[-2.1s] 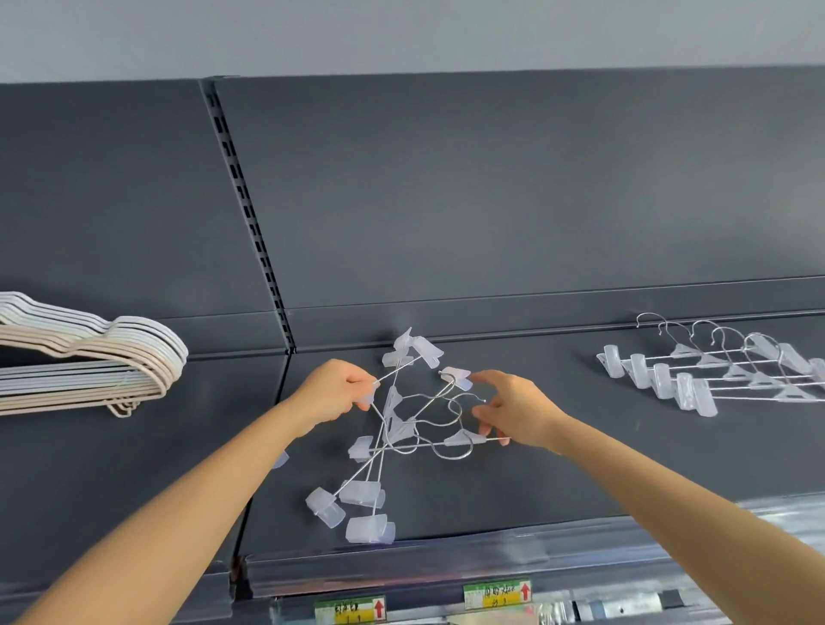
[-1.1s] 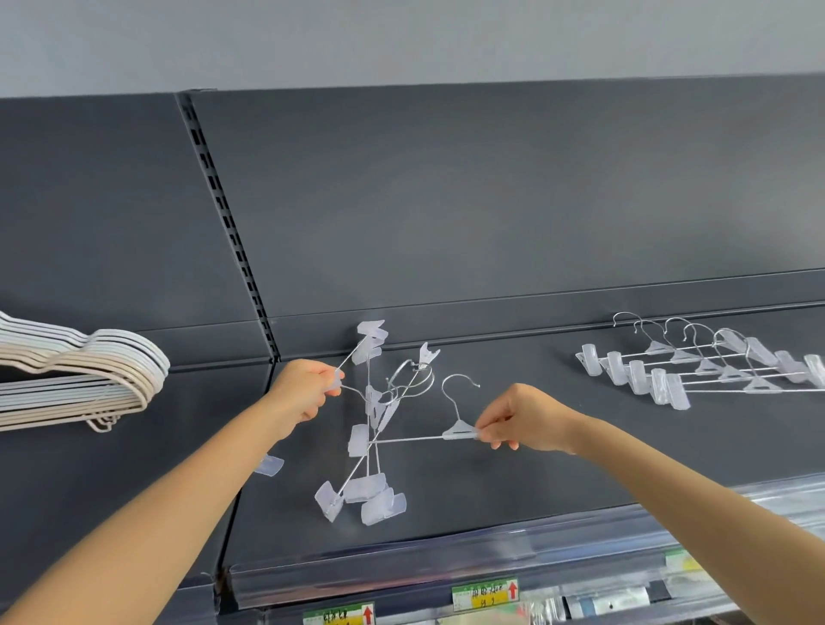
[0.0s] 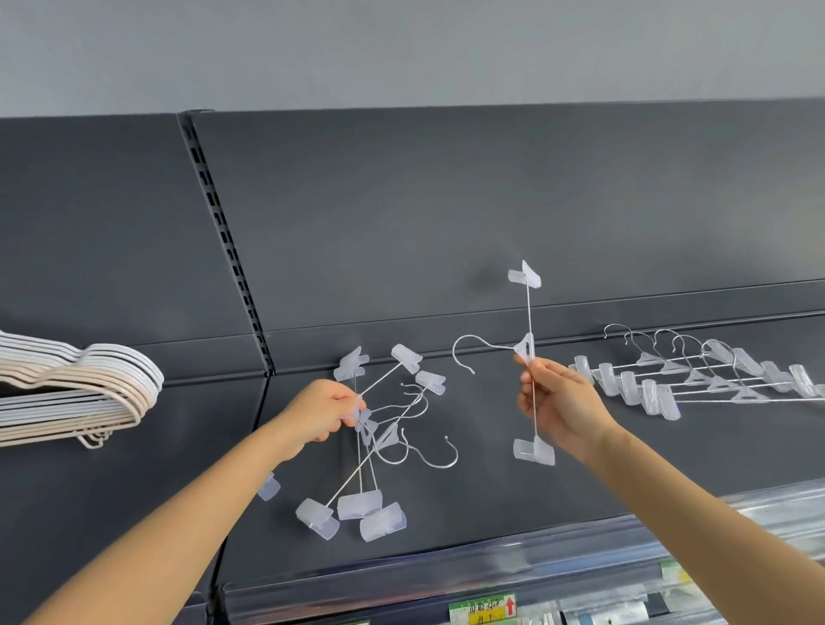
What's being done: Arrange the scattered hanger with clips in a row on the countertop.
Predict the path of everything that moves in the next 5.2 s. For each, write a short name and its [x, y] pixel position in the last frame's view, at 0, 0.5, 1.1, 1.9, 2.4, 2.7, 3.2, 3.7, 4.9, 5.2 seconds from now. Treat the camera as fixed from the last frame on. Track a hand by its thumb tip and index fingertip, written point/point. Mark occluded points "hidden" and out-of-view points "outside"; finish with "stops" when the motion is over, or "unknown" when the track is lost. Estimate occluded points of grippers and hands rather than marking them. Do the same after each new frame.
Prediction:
wire hanger with translucent clips: [526, 349] [524, 399] [545, 428] [523, 434] [523, 434] [523, 434] [523, 434] [523, 434] [523, 434] [538, 418]
wire hanger with translucent clips: [344, 408] [340, 402] [335, 401] [336, 411] [334, 422] [342, 426] [411, 433] [481, 401] [556, 431] [551, 445]
left hand: [352, 404]/[357, 418] [343, 396]/[351, 410] [334, 401]/[349, 403] [342, 405]/[353, 413] [339, 422]/[347, 429] [353, 416]/[355, 422] [411, 429]/[417, 427] [487, 402]/[476, 391] [465, 411]/[447, 421] [472, 410]/[456, 417]
right hand: [527, 365]/[513, 360] [502, 413]/[517, 417] [520, 433]/[517, 431] [422, 457]/[420, 451] [406, 421]/[404, 422] [444, 398]/[445, 403] [492, 432]/[485, 433] [505, 434]/[505, 411] [621, 445]/[608, 454] [629, 451]/[611, 459]

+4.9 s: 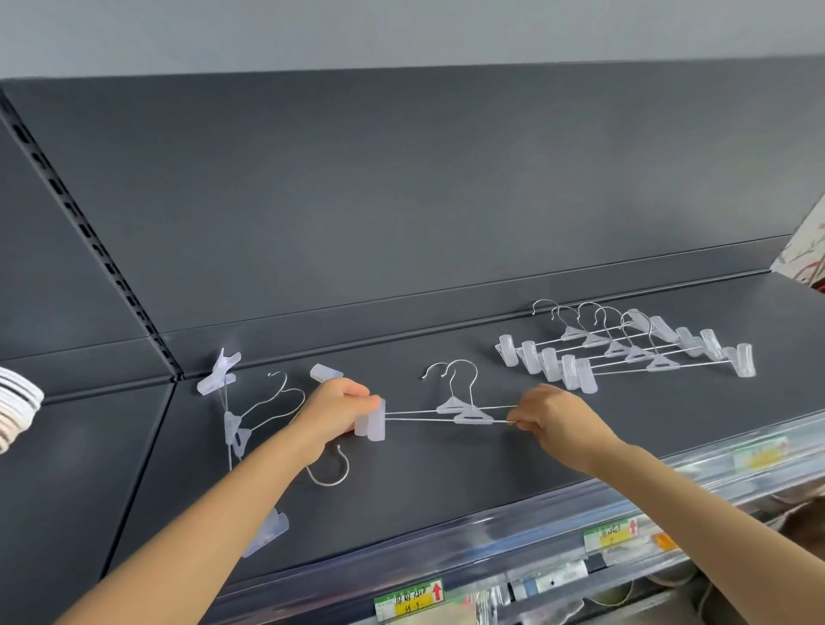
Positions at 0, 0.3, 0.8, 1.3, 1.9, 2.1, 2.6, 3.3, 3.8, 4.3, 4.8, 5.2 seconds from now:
wire hanger with translucent clips: [452, 406] [456, 405] [454, 400] [451, 402] [453, 402] [451, 396] [455, 399] [450, 398] [446, 383] [445, 403] stops
wire hanger with translucent clips: [473, 416] [474, 429] [474, 417] [474, 412] [477, 413] [489, 408] [477, 412] [480, 418] [474, 420] [468, 414] stops
left hand: [378, 404]/[361, 416] [385, 403]/[372, 411] [389, 432]/[379, 393] [383, 436]/[374, 400] [359, 401]/[374, 404] [356, 395]/[373, 389] [365, 400]/[375, 397] [354, 395]/[369, 399] [356, 394]/[369, 395] [350, 406]/[363, 408] [349, 405]/[359, 399] [258, 413]/[270, 398]
right hand: [539, 424]/[526, 434] [547, 429]/[530, 438] [546, 421]/[525, 429] [531, 409]/[521, 419] [506, 409]/[500, 415] [529, 407]/[510, 412] [510, 406]/[511, 418] [519, 411]/[511, 422] [507, 409]/[504, 422] [495, 405]/[489, 410] [487, 418]/[474, 398] [387, 405]/[377, 385]

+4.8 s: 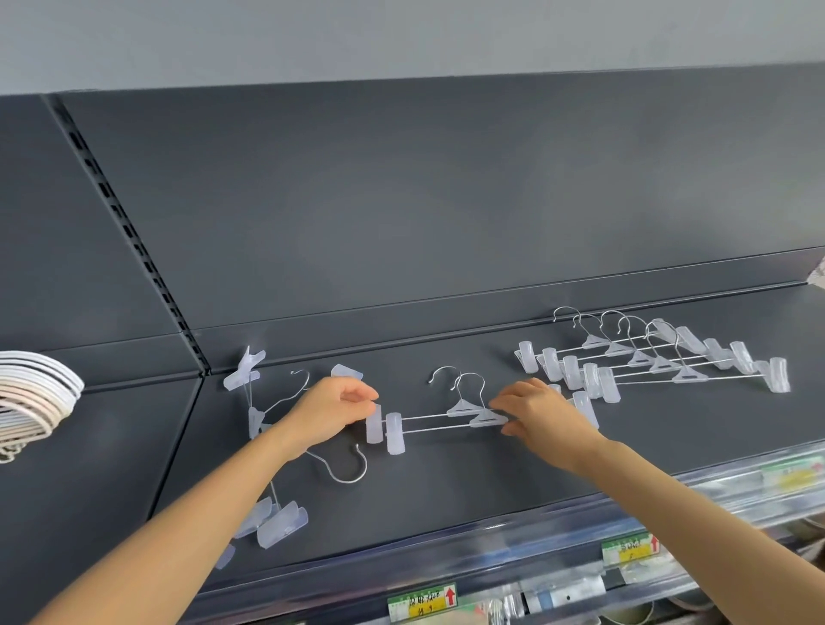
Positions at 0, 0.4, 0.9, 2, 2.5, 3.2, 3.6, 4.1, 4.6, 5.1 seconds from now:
wire hanger with translucent clips: [300, 439] [300, 439] [312, 441] [348, 414] [321, 426] [293, 432] [311, 385] [399, 334] [480, 339] [491, 359]
wire hanger with translucent clips: [256, 423] [256, 423] [259, 430] [228, 445] [148, 480] [142, 472] [166, 453] [342, 428] [471, 432] [495, 430]
left hand: [368, 405]/[378, 399] [280, 409]/[292, 395] [239, 437]/[252, 417] [224, 449]/[203, 451] [140, 493]/[112, 496] [140, 484]/[110, 485] [170, 462]/[159, 452] [349, 432]/[334, 424] [484, 429]/[465, 417] [511, 428]/[488, 423]
right hand: [504, 423]/[491, 403] [405, 406]/[396, 386] [307, 448]/[315, 454] [363, 399]/[337, 420] [324, 405]/[301, 422] [296, 460]/[309, 470] [334, 410]/[324, 431] [430, 357]/[419, 363] [530, 360]/[516, 360] [553, 372]/[542, 377]

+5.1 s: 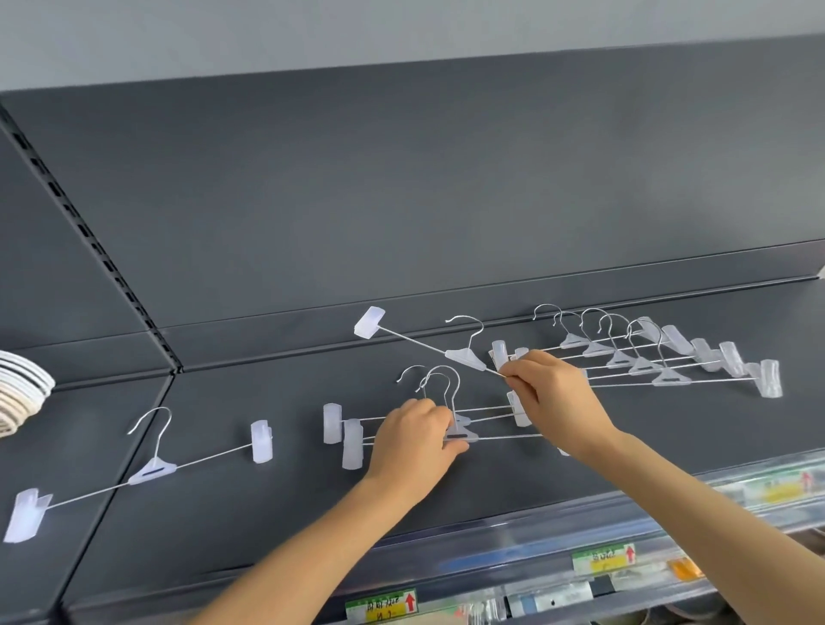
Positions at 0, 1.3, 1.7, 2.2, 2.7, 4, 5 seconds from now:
wire hanger with translucent clips: [465, 358] [486, 388] [488, 386] [483, 405] [489, 423] [491, 456] [498, 445]
wire hanger with translucent clips: [455, 434] [455, 446] [469, 438] [469, 444] [456, 454] [471, 431] [470, 431]
left hand: [470, 432]/[448, 427] [447, 472]/[432, 467] [460, 455]/[444, 454] [435, 476]/[426, 450] [373, 478]/[370, 481] [389, 472]/[382, 419] [359, 443]/[375, 426]
right hand: [516, 375]/[504, 379] [539, 406]/[525, 403] [540, 403]/[526, 399] [536, 415]/[526, 417] [543, 428]/[529, 429] [553, 454]/[533, 454] [576, 450]/[548, 446]

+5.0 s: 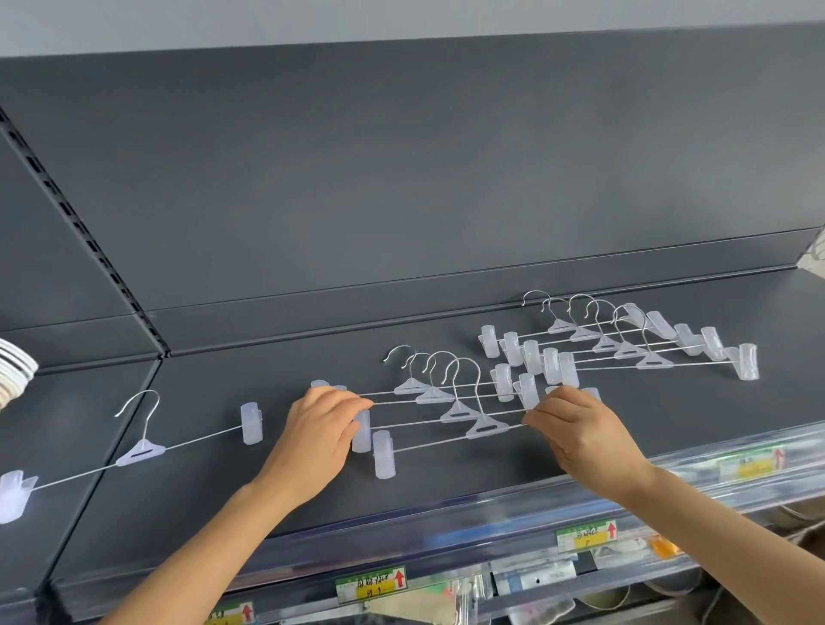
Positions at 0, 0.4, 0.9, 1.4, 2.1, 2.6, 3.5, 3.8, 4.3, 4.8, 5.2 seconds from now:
wire hanger with translucent clips: [411, 388] [411, 388] [411, 388] [411, 388] [411, 388] [411, 388] [411, 388] [411, 388] [414, 384] [414, 373] [417, 372]
wire hanger with translucent clips: [140, 452] [140, 452] [140, 452] [140, 452] [132, 457] [251, 387] [513, 437] [500, 441] [499, 431] stops
left hand: [349, 424]/[365, 408] [351, 421]/[367, 409] [362, 440]/[361, 404] [242, 445]/[242, 402] [66, 505]/[62, 447] [164, 474]/[176, 423] [407, 394]/[400, 361] [408, 383]/[392, 372] [419, 402]/[396, 386] [417, 392]/[405, 375] [419, 393]/[407, 376]
right hand: [561, 430]/[534, 426] [553, 432]/[524, 426] [473, 421]/[473, 402] [316, 411]/[307, 398] [143, 456]/[165, 455] [258, 389]/[266, 391] [518, 439]/[545, 443] [510, 447]/[533, 448] [503, 428]/[523, 429] [498, 421]/[504, 416] [503, 417]/[510, 417]

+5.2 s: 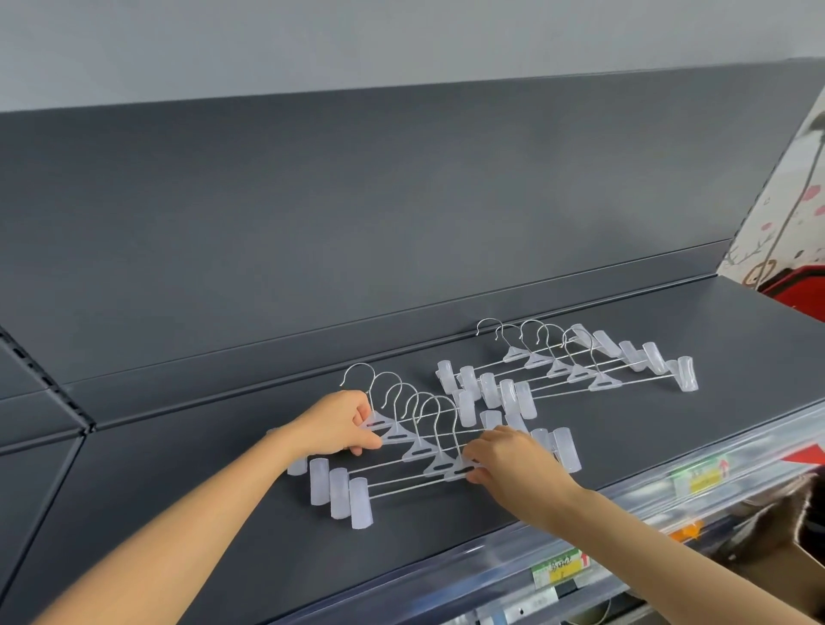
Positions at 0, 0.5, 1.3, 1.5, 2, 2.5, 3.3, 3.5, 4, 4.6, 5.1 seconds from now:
wire hanger with translucent clips: [375, 420] [368, 414] [331, 398] [332, 398] [342, 405] [366, 407] [340, 407] [321, 403] [318, 402] [315, 405] [347, 396]
wire hanger with translucent clips: [396, 434] [387, 427] [351, 409] [349, 408] [362, 418] [385, 418] [360, 419] [341, 414] [338, 412] [331, 415] [359, 404]
wire hanger with translucent clips: [441, 465] [424, 460] [385, 438] [384, 436] [396, 447] [421, 449] [396, 448] [378, 441] [374, 438] [374, 433] [386, 432]
wire hanger with translucent clips: [419, 451] [404, 445] [367, 426] [366, 426] [379, 435] [403, 437] [377, 436] [359, 431] [356, 428] [351, 426] [371, 417]
wire hanger with translucent clips: [460, 470] [443, 464] [401, 441] [399, 439] [412, 451] [438, 454] [414, 452] [394, 444] [390, 441] [390, 439] [400, 439]
left hand: [377, 443]/[364, 426] [369, 435]/[356, 419] [333, 419]/[319, 403] [331, 417]/[316, 402] [344, 427]/[333, 411] [374, 430]/[359, 409] [350, 426]/[334, 412] [329, 423]/[314, 410] [330, 414]/[307, 408] [417, 437]/[395, 366] [539, 397]/[504, 346]
right hand: [466, 461]/[472, 459] [449, 454]/[463, 457] [411, 429]/[418, 428] [407, 428]/[414, 425] [422, 442]/[432, 446] [445, 444]/[450, 442] [422, 441]/[428, 438] [401, 433]/[402, 429] [398, 432]/[406, 430] [501, 384]/[490, 368] [563, 381]/[531, 356]

